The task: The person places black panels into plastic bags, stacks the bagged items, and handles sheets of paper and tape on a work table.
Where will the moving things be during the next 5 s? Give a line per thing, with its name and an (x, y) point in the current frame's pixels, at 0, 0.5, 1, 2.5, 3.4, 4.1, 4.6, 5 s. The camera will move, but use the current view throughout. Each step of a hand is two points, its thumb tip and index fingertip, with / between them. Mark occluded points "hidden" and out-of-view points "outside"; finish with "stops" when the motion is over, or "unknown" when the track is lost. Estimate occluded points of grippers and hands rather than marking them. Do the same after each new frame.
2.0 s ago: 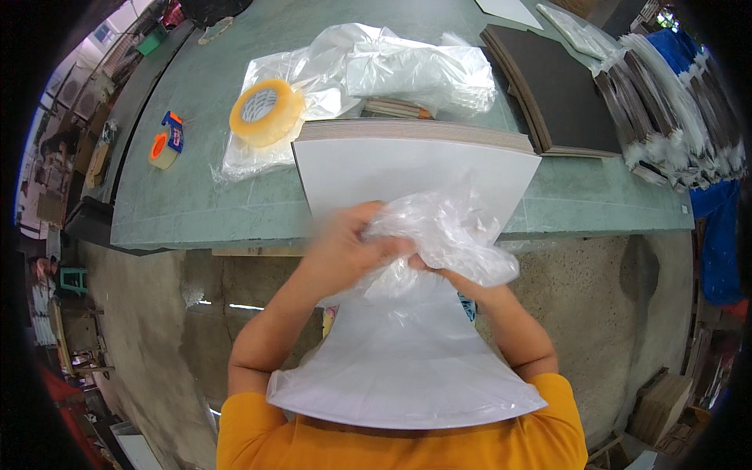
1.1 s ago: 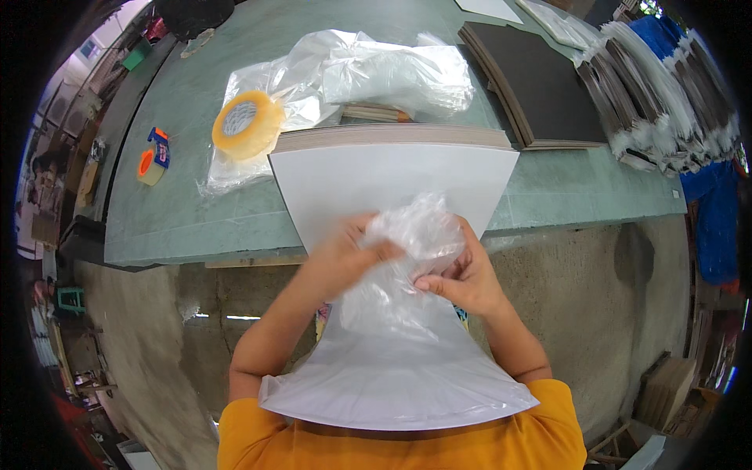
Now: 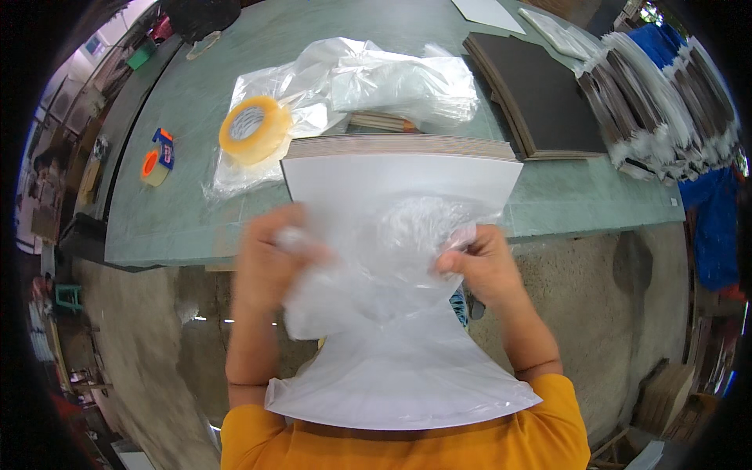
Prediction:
black and white panel: (399, 190) (399, 190) (399, 190) (396, 296) (390, 360) (403, 370) stops
clear plastic bag: (388, 253) (321, 257) (357, 302) (391, 297) (395, 399) (405, 386) stops
clear plastic bag: hidden hidden hidden (260, 324) (279, 313) (361, 272) (393, 255) (401, 246)
left hand: (336, 250)/(326, 234) (352, 268)/(333, 243) (349, 249)/(360, 257) (264, 319)/(267, 281) (369, 412)/(376, 404) (402, 222)/(380, 216) (372, 249)/(365, 205) (338, 206)/(332, 189)
right hand: (436, 259)/(436, 258) (430, 292)/(434, 283) (421, 344)/(408, 345) (551, 289)/(551, 267) (495, 414)/(421, 394) (423, 303)/(398, 254) (574, 205)/(539, 178) (484, 269)/(471, 255)

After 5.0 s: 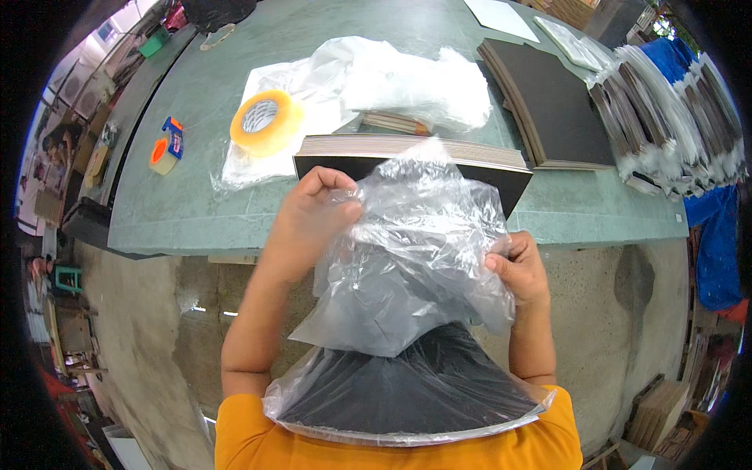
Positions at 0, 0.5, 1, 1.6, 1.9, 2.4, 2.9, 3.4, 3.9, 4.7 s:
black and white panel: (417, 194) (417, 194) (417, 194) (417, 194) (417, 194) (417, 194) (417, 194) (417, 194) (417, 194) (398, 248)
clear plastic bag: (411, 247) (378, 229) (356, 241) (402, 257) (375, 247) (373, 254) (322, 229) (374, 332) (402, 267) (402, 216)
left hand: (351, 202)/(347, 185) (207, 195)/(216, 188) (440, 290)/(424, 276) (414, 270)/(405, 266) (203, 179)/(210, 188) (336, 234)/(334, 234) (415, 291)/(396, 245) (373, 308)/(393, 293) (334, 306)/(338, 292) (262, 223)/(297, 171)
right hand: (492, 275)/(479, 260) (504, 242)/(495, 245) (451, 262)/(434, 257) (434, 254)/(438, 256) (467, 257)/(466, 256) (430, 256)/(431, 251) (447, 272)/(453, 258) (419, 369)/(422, 352) (500, 294)/(490, 272) (542, 231)/(534, 192)

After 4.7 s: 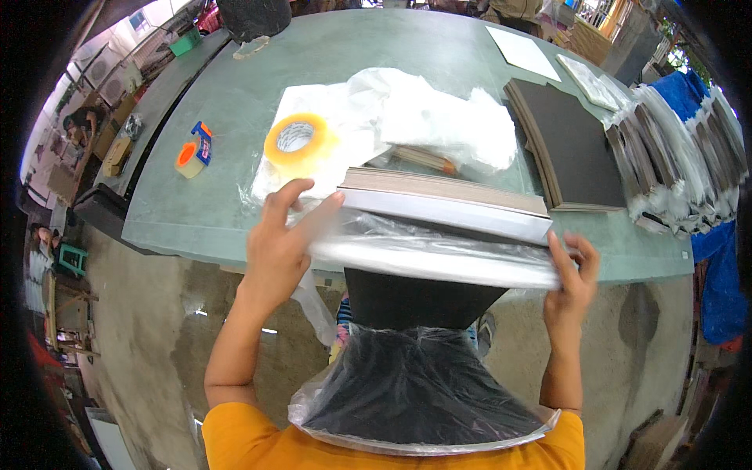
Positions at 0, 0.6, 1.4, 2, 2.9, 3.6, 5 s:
black and white panel: (429, 282) (420, 368) (420, 396) stops
clear plastic bag: (435, 253) (420, 377) (419, 407) stops
clear plastic bag: (313, 305) (377, 306) (436, 304) (421, 296) (441, 275) (398, 287) (407, 248)
left hand: (296, 245)/(338, 201) (347, 319)/(347, 312) (451, 285)/(460, 272) (376, 248)/(380, 247) (383, 342)/(392, 324) (425, 309)/(413, 269) (288, 198)/(285, 167)
right hand: (554, 271)/(550, 235) (472, 335)/(469, 331) (420, 322)/(418, 304) (476, 316)/(459, 276) (509, 275)/(494, 278) (472, 306)/(472, 297) (523, 284)/(516, 255)

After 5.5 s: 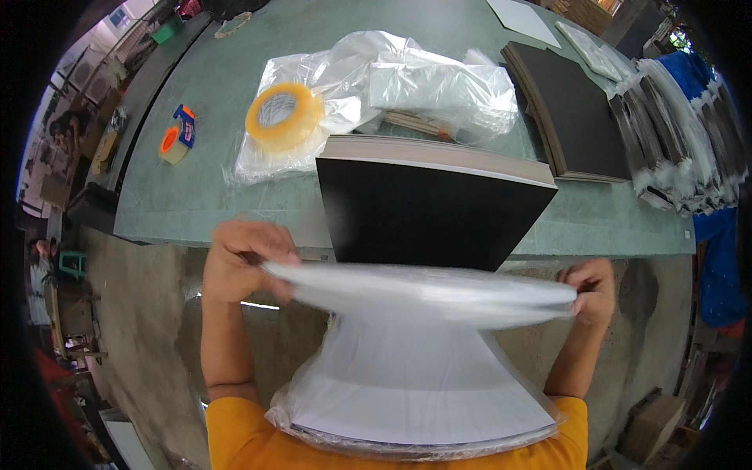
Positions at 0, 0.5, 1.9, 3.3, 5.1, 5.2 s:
large roll of clear yellowish tape: (283, 116) (283, 116) (283, 116) (272, 157) (251, 111) (251, 111)
black and white panel: (421, 296) (415, 377) (404, 347) (418, 375) stops
clear plastic bag: (421, 296) (416, 388) (404, 357) (418, 392) stops
clear plastic bag: hidden hidden (397, 30) (402, 235) (389, 275) (394, 265)
left hand: (285, 291)/(289, 260) (316, 285)/(316, 281) outside (269, 195)/(270, 168) (339, 239)/(344, 222) (301, 212)/(297, 203)
right hand: (566, 303)/(566, 283) (516, 290)/(513, 287) (410, 338)/(406, 315) (458, 226)/(460, 185) (458, 273)/(444, 267) (465, 270)/(453, 266)

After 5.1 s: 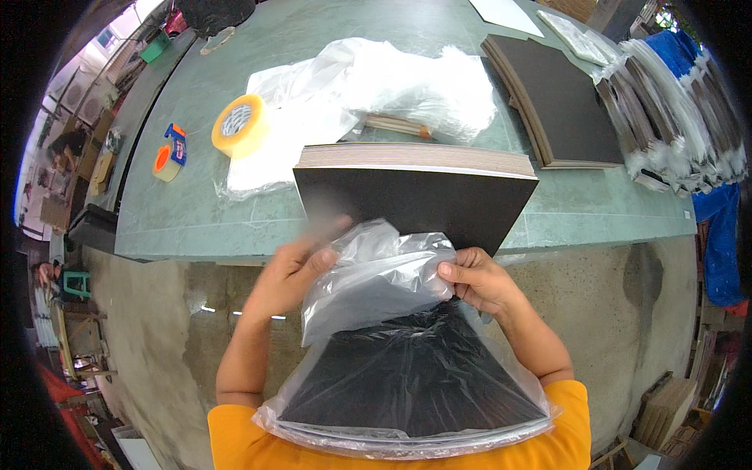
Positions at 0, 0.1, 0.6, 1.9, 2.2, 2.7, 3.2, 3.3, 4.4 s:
clear plastic bag: (376, 276) (380, 267) (362, 269) (366, 274) (382, 324) (393, 311) (445, 277) (450, 268) (409, 391)
left hand: (325, 244)/(330, 228) (284, 222)/(281, 213) (186, 259)/(184, 262) (398, 278)/(406, 280) (361, 289)/(376, 296) (327, 283)/(318, 277) (332, 337)/(326, 326) (316, 309)/(310, 298) (313, 314)/(325, 306)
right hand: (445, 272)/(432, 266) (450, 268)/(439, 264) (497, 263)/(485, 268) (420, 280)/(420, 254) (425, 359)/(415, 346) (499, 408)/(495, 390) (540, 219)/(547, 195) (545, 219)/(552, 194) (539, 281)/(517, 279)

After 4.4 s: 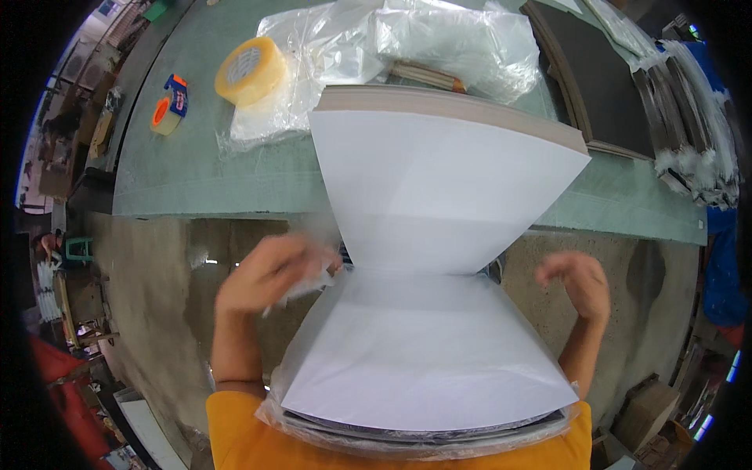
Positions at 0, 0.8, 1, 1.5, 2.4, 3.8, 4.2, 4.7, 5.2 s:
black and white panel: (437, 190) (437, 190) (437, 190) (437, 190) (437, 190) (437, 190) (437, 190) (437, 190) (447, 296)
clear plastic bag: (303, 282) (467, 239) (414, 239) (429, 251) (399, 243) (412, 309) (446, 254) (407, 180) (446, 292)
left hand: (320, 289)/(335, 279) (443, 223)/(442, 216) (390, 188)/(384, 199) (378, 212)/(380, 227) (421, 325)/(415, 297) (362, 313)/(377, 307) (361, 288)/(371, 271) (247, 133)/(245, 103) (270, 295)/(295, 248)
right hand: (571, 269)/(546, 261) (469, 269)/(467, 245) (467, 290)/(467, 270) (534, 235)/(514, 210) (460, 253)/(461, 256) (480, 347)/(464, 323) (534, 280)/(534, 271) (571, 207)/(568, 171) (591, 297)/(588, 273)

